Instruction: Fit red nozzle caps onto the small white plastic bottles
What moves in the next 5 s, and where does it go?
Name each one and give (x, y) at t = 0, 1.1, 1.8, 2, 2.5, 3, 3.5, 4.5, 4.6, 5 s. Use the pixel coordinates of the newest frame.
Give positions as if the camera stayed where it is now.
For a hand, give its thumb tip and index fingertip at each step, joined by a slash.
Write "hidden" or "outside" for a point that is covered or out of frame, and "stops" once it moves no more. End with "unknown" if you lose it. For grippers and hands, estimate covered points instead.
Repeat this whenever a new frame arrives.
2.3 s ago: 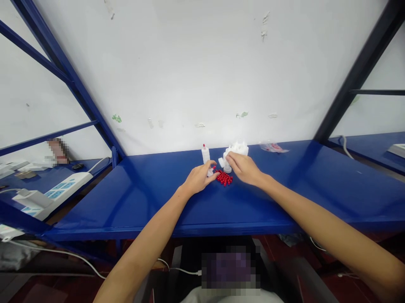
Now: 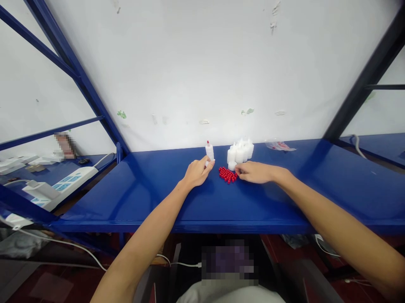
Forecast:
small white plastic bottle: (232, 160) (231, 162) (214, 169) (215, 171) (211, 165) hidden hidden hidden hidden hidden
small white plastic bottle: hidden hidden hidden hidden (231, 163) (231, 163) (222, 165) (218, 170) (219, 171) (210, 161)
left hand: (213, 161)/(211, 167) (210, 163)/(214, 159) (223, 171)/(220, 169) (226, 174)/(220, 174) (219, 166)/(215, 167) (216, 166)/(213, 170) (224, 172)/(224, 164) (224, 173)/(222, 172) (224, 173)/(222, 173) (215, 161)/(215, 161)
right hand: (241, 176)/(242, 179) (233, 158)/(235, 160) (221, 170)/(225, 172) (221, 169)/(225, 173) (235, 166)/(241, 171) (236, 176)/(239, 177) (229, 163)/(230, 166) (223, 169)/(226, 171) (222, 169)/(228, 173) (235, 161)/(243, 167)

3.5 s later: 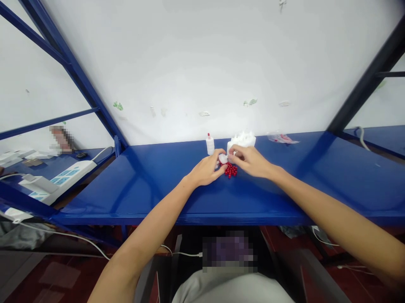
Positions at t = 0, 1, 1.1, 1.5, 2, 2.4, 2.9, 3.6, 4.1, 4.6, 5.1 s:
small white plastic bottle: (223, 158) (219, 163) (220, 164) (211, 154) hidden hidden hidden hidden hidden hidden hidden
small white plastic bottle: hidden hidden hidden (233, 154) (233, 154) (233, 152) (211, 148) (217, 163) (209, 155) (213, 158) (214, 161)
left hand: (225, 165)/(225, 157) (225, 166)/(223, 165) (226, 166)/(223, 166) (216, 154)/(216, 153) (232, 143)/(232, 143) (233, 144)/(229, 143) (213, 140)/(210, 137) (222, 165)/(223, 163) (213, 156)/(213, 150) (221, 162)/(218, 157) (225, 162)/(222, 159)
right hand: (230, 156)/(232, 159) (224, 162)/(227, 164) (224, 162)/(229, 166) (237, 154)/(245, 160) (241, 172)/(244, 172) (241, 170)/(242, 171) (237, 164)/(242, 167) (225, 159)/(226, 162) (235, 160)/(243, 165) (237, 163)/(243, 170) (235, 154)/(242, 162)

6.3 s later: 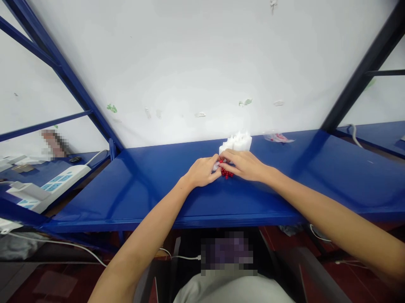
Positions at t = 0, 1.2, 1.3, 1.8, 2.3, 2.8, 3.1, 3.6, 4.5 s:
small white plastic bottle: (216, 166) (213, 160) (213, 160) (201, 154) (205, 157) hidden hidden hidden hidden
small white plastic bottle: hidden hidden hidden hidden hidden hidden (231, 158) (232, 157) (214, 165)
left hand: (220, 169)/(218, 168) (218, 164)/(218, 166) (212, 160)/(213, 162) (206, 155)/(205, 153) (213, 160)/(208, 156) (224, 166)/(221, 153) (218, 162)/(219, 161) (216, 162)/(220, 160) (219, 167)/(218, 166)
right hand: (221, 165)/(222, 164) (222, 156)/(231, 165) (231, 147)/(239, 157) (236, 167)/(240, 169) (238, 170)/(237, 170) (227, 156)/(227, 159) (237, 151)/(238, 149) (235, 154)/(237, 154) (221, 162)/(223, 166)

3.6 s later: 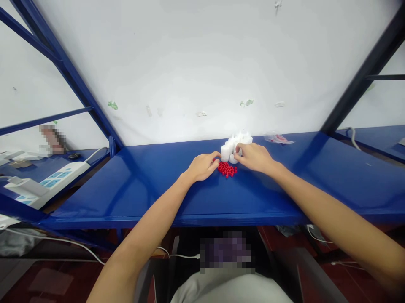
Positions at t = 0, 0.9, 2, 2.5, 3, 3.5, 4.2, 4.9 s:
small white plastic bottle: (233, 157) (215, 164) (205, 161) hidden hidden hidden hidden hidden
small white plastic bottle: hidden hidden (233, 157) (226, 156) (234, 157) (219, 163) hidden hidden
small white plastic bottle: hidden hidden hidden hidden hidden hidden (234, 156) (219, 160)
left hand: (217, 161)/(221, 159) (220, 166)/(219, 165) (205, 159)/(207, 165) (221, 160)/(224, 158) (213, 156)/(216, 159) (228, 168)/(225, 164) (211, 152)/(212, 152) (224, 163)/(222, 153)
right hand: (236, 154)/(238, 154) (222, 162)/(224, 165) (237, 165)/(237, 167) (231, 152)/(235, 158) (237, 150)/(240, 152) (224, 161)/(229, 165) (239, 169)/(247, 171) (225, 159)/(228, 165)

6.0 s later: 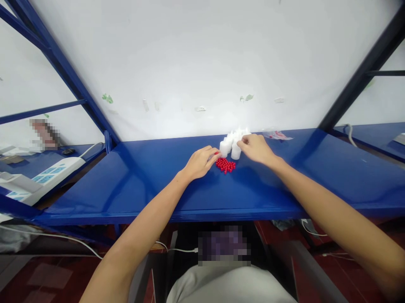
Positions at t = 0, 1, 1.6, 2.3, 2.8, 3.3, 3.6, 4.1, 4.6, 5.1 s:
small white plastic bottle: (235, 151) (223, 152) (221, 155) (208, 155) (213, 156) hidden hidden hidden hidden hidden
left hand: (220, 154)/(221, 157) (219, 158)/(216, 159) (219, 158)/(220, 158) (212, 155)/(213, 155) (220, 159)/(216, 154) (225, 159)/(222, 144) (217, 152)/(218, 148) (217, 152)/(218, 152) (216, 153)/(218, 153) (218, 155)/(218, 158)
right hand: (240, 144)/(242, 150) (231, 157)/(223, 155) (224, 151)/(233, 160) (237, 163)/(233, 163) (233, 158)/(232, 159) (228, 149)/(227, 150) (242, 135)/(241, 136) (237, 139)/(238, 139) (237, 141)/(235, 137) (240, 140)/(238, 141)

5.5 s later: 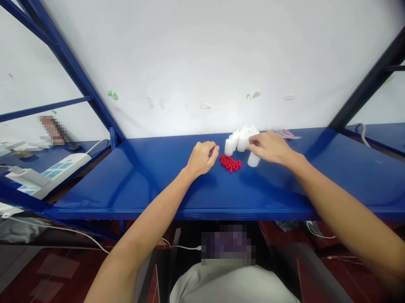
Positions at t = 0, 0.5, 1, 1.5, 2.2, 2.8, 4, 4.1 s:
small white plastic bottle: (254, 158) (254, 163) (280, 174) (230, 164) (206, 151) (205, 153) (206, 159) (206, 159)
red nozzle cap: hidden hidden hidden (241, 149) (210, 145) hidden (206, 153) (206, 153)
left hand: (219, 148)/(216, 155) (256, 171)/(252, 156) (294, 183)/(292, 171) (237, 169)/(237, 165) (209, 138)/(208, 157) (212, 146)/(203, 159) (196, 144)/(200, 153) (197, 143)/(201, 153)
right hand: (251, 146)/(255, 151) (251, 135)/(256, 142) (248, 150)/(247, 152) (240, 151)/(238, 151) (209, 148)/(208, 147) (209, 153)/(207, 151) (221, 154)/(219, 157) (221, 156)/(220, 158)

